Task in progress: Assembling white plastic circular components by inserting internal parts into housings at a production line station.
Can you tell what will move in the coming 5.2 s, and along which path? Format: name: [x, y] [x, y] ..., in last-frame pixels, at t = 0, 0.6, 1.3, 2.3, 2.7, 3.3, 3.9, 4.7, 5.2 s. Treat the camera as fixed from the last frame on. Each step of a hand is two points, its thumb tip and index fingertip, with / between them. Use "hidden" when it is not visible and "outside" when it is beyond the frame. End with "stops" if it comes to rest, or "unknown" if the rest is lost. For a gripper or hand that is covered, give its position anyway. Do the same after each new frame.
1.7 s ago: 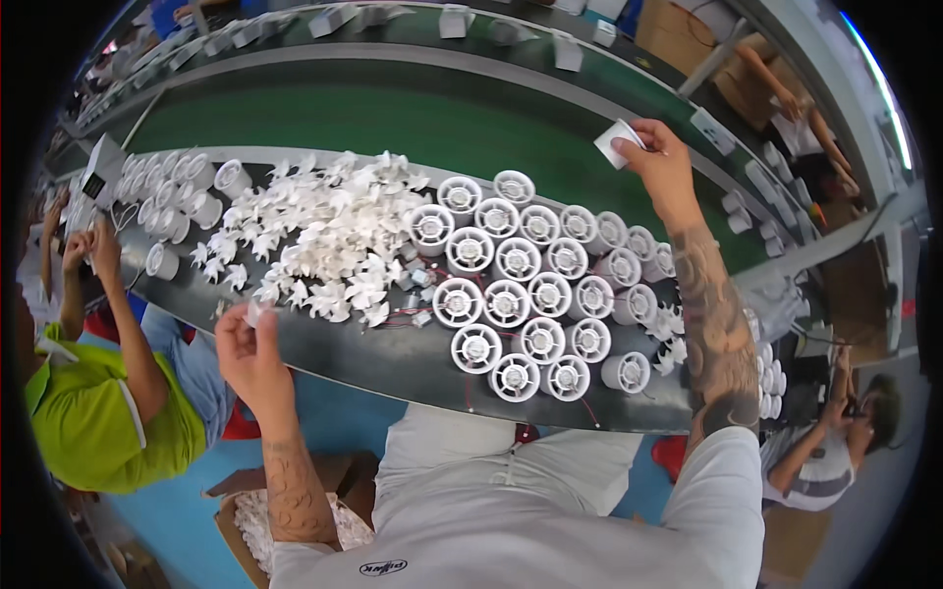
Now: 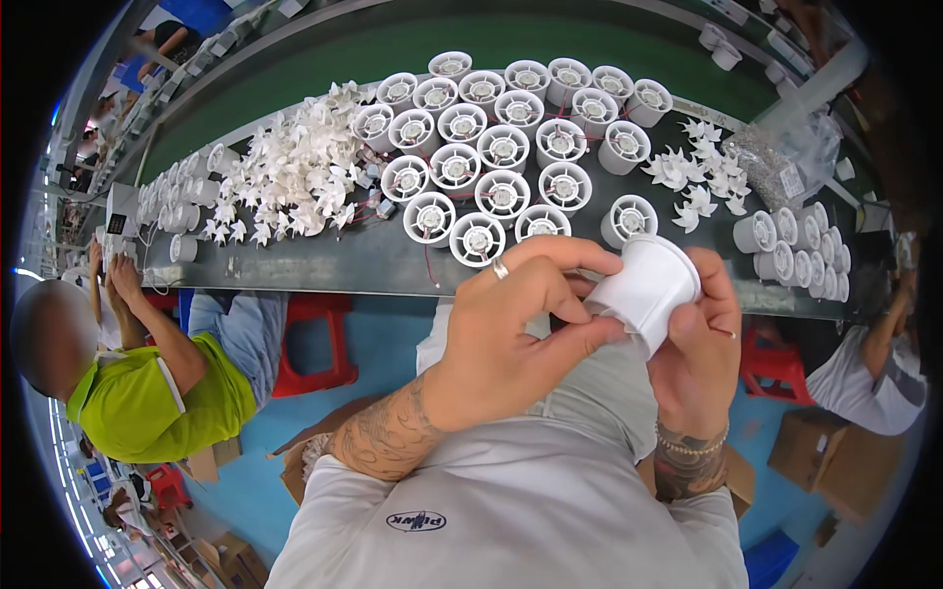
white cylindrical fan housing: [645, 290] [655, 345] [828, 278] hidden hidden hidden hidden hidden hidden
white cylindrical fan housing: [631, 221] [631, 221] [631, 221] [631, 221] [631, 221] [615, 214] [632, 213] [622, 249] [637, 274]
white plastic impeller: hidden hidden hidden hidden hidden hidden [320, 180] [552, 241] [626, 307]
left hand: [606, 329]/[587, 314] [637, 372]/[638, 331] [602, 365]/[617, 334] [356, 234]/[339, 214] [342, 218]/[338, 197] [326, 189]/[315, 176] [331, 181]/[317, 163] [550, 252]/[564, 232] [597, 308]/[609, 289]
right hand: [688, 310]/[674, 253] [683, 351]/[666, 313] [815, 281]/[828, 261] [633, 242]/[642, 216] [625, 239]/[629, 215] [607, 239]/[618, 217] [631, 228]/[644, 211] [645, 251]/[631, 225] [676, 272]/[645, 242]

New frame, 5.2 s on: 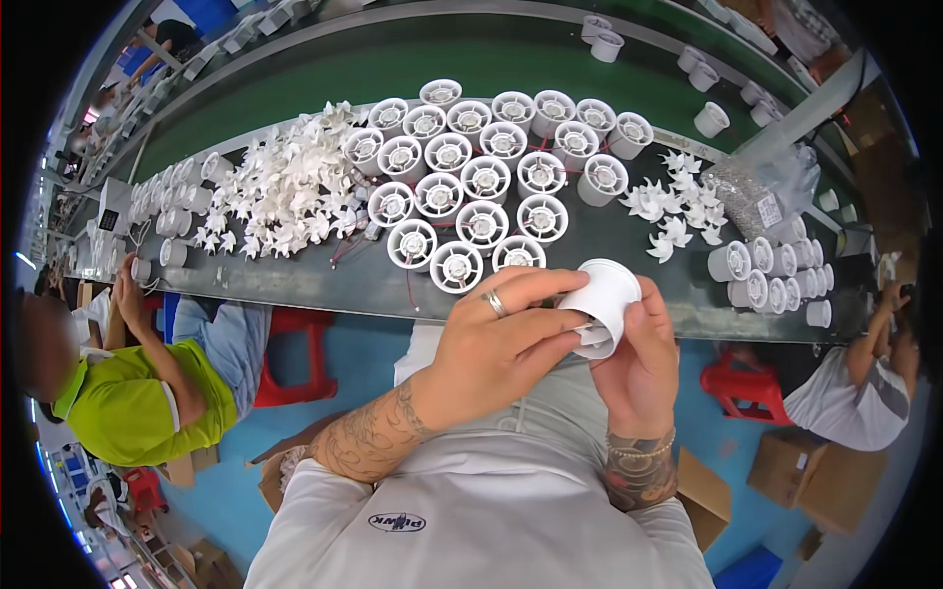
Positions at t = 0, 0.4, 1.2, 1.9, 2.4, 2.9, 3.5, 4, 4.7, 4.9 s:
white cylindrical fan housing: [601, 306] [589, 307] [552, 336] [784, 338] [822, 317] hidden hidden hidden hidden hidden
left hand: [565, 336]/[576, 319] [561, 342]/[564, 325] [540, 363]/[518, 331] [475, 353]/[482, 304] [318, 284]/[314, 277] [289, 258]/[277, 241] [280, 253]/[273, 246] [289, 255]/[284, 247] [283, 242]/[278, 228] [288, 228]/[292, 221]
right hand: [641, 303]/[613, 274] [633, 305]/[606, 279] [592, 327]/[580, 321] [775, 332]/[787, 334] [808, 320]/[825, 296] [718, 270]/[735, 248] [628, 222]/[634, 191] [599, 233]/[609, 206] [596, 231]/[605, 207] [593, 223]/[603, 203]

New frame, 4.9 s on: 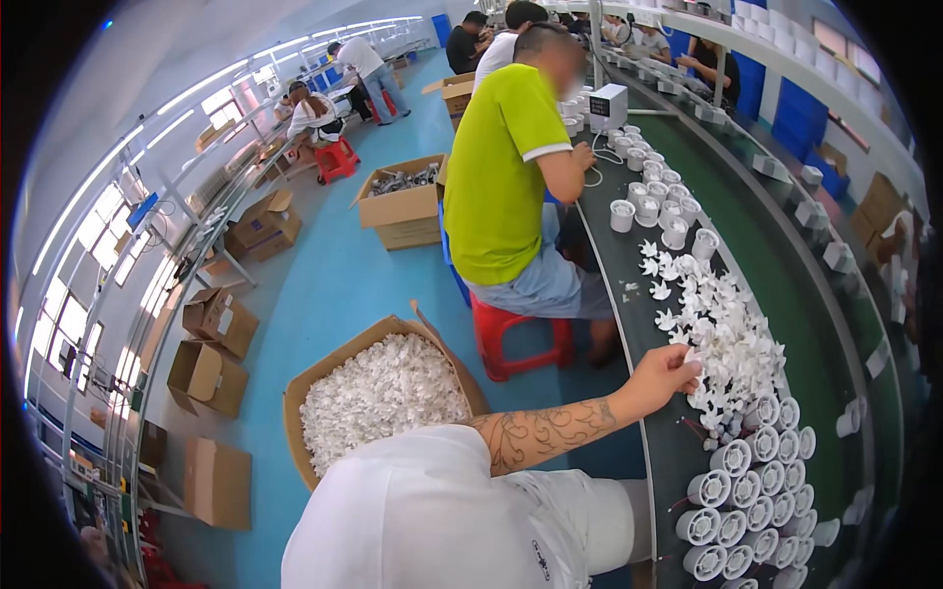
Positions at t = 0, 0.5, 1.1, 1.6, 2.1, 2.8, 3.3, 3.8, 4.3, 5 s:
white cylindrical fan housing: [829, 575] [829, 575] [829, 575] [829, 575] [829, 575] [829, 575] [829, 575] [829, 575] [829, 559] outside
white cylindrical fan housing: [822, 578] [822, 578] [822, 578] [822, 578] [822, 578] [822, 578] [822, 578] [822, 578] [822, 578] [782, 583]
white plastic impeller: [693, 358] [736, 508] outside outside hidden hidden hidden hidden hidden hidden
left hand: [698, 366]/[701, 364] [729, 518]/[739, 510] outside outside outside [669, 484]/[680, 477] [659, 413]/[662, 410] [658, 428]/[662, 425] [809, 453]/[830, 436] [773, 579]/[808, 564]
right hand: outside/[744, 588] outside outside outside outside outside outside outside [814, 572]/[836, 558] outside

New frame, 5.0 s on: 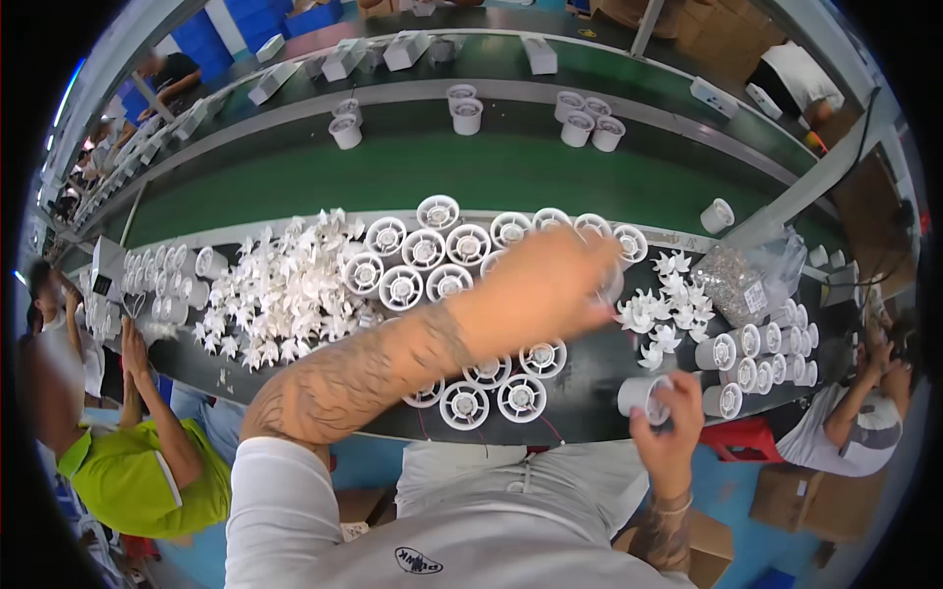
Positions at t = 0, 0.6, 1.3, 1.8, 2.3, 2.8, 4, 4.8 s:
white cylindrical fan housing: [644, 398] [638, 396] [635, 394] [630, 392] [620, 415] [571, 468] [575, 487] [639, 464]
white cylindrical fan housing: [607, 280] [569, 326] stops
white plastic impeller: hidden hidden [311, 344] [277, 344] [490, 456] [563, 491] hidden hidden
left hand: [591, 302]/[598, 248] [362, 378]/[351, 355] [318, 349]/[306, 341] [280, 339]/[272, 328] [481, 458]/[484, 437] [547, 499]/[558, 483] [559, 495]/[539, 495] [565, 488]/[572, 473]
right hand: [638, 409]/[657, 387] [641, 400]/[650, 387] [637, 395]/[646, 382] [629, 394]/[640, 382] [649, 407]/[651, 385] [622, 443]/[598, 411] [614, 473]/[602, 446] [644, 464]/[654, 446]

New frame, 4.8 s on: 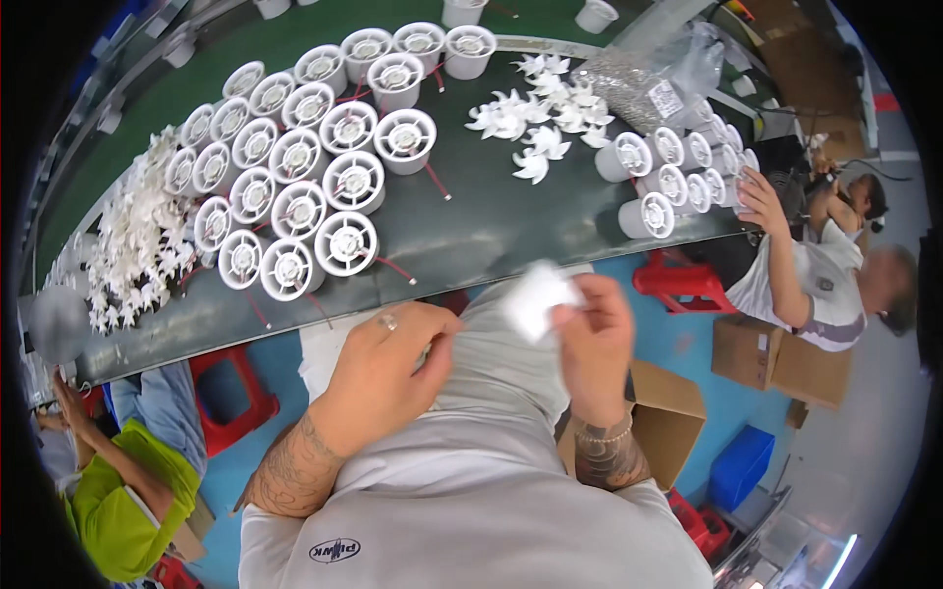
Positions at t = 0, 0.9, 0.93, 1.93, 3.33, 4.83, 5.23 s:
white cylindrical fan housing: [463, 9] [463, 9] [463, 9] [337, 7] [315, 318] [465, 298] [543, 331]
white plastic impeller: hidden hidden hidden [167, 291] [391, 318] [481, 313] [533, 332]
left hand: [451, 351]/[449, 328] [205, 328]/[201, 321] [205, 332]/[200, 326] [175, 292]/[167, 289] [378, 345]/[354, 331] [471, 323]/[439, 301] [522, 343]/[521, 306]
right hand: [558, 306]/[568, 280] [507, 13]/outside [487, 10]/outside [408, 2]/outside [466, 221]/[423, 177] [554, 243]/[502, 232] [578, 294]/[542, 274]

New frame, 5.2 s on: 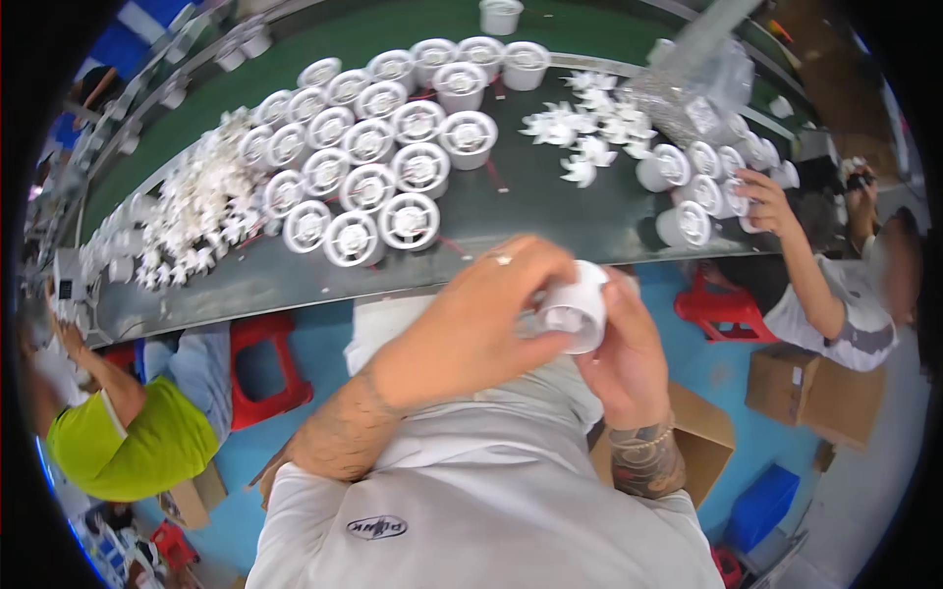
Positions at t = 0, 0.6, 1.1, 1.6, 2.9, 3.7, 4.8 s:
white cylindrical fan housing: [575, 306] [725, 215] hidden hidden hidden hidden hidden
white cylindrical fan housing: [500, 15] [500, 15] [500, 15] [500, 15] outside [418, 203] [482, 250]
white plastic impeller: hidden hidden hidden hidden [209, 286] [419, 247] hidden
left hand: [556, 324]/[556, 285] [404, 333]/[391, 295] [244, 279]/[225, 265] [249, 263]/[226, 252] [223, 291]/[204, 281] [399, 274]/[397, 240] [446, 295]/[386, 305]
right hand: [610, 284]/[578, 267] [719, 222]/[731, 212] [583, 27]/outside [474, 20]/outside outside [483, 166]/[438, 152] [520, 258]/[510, 200]

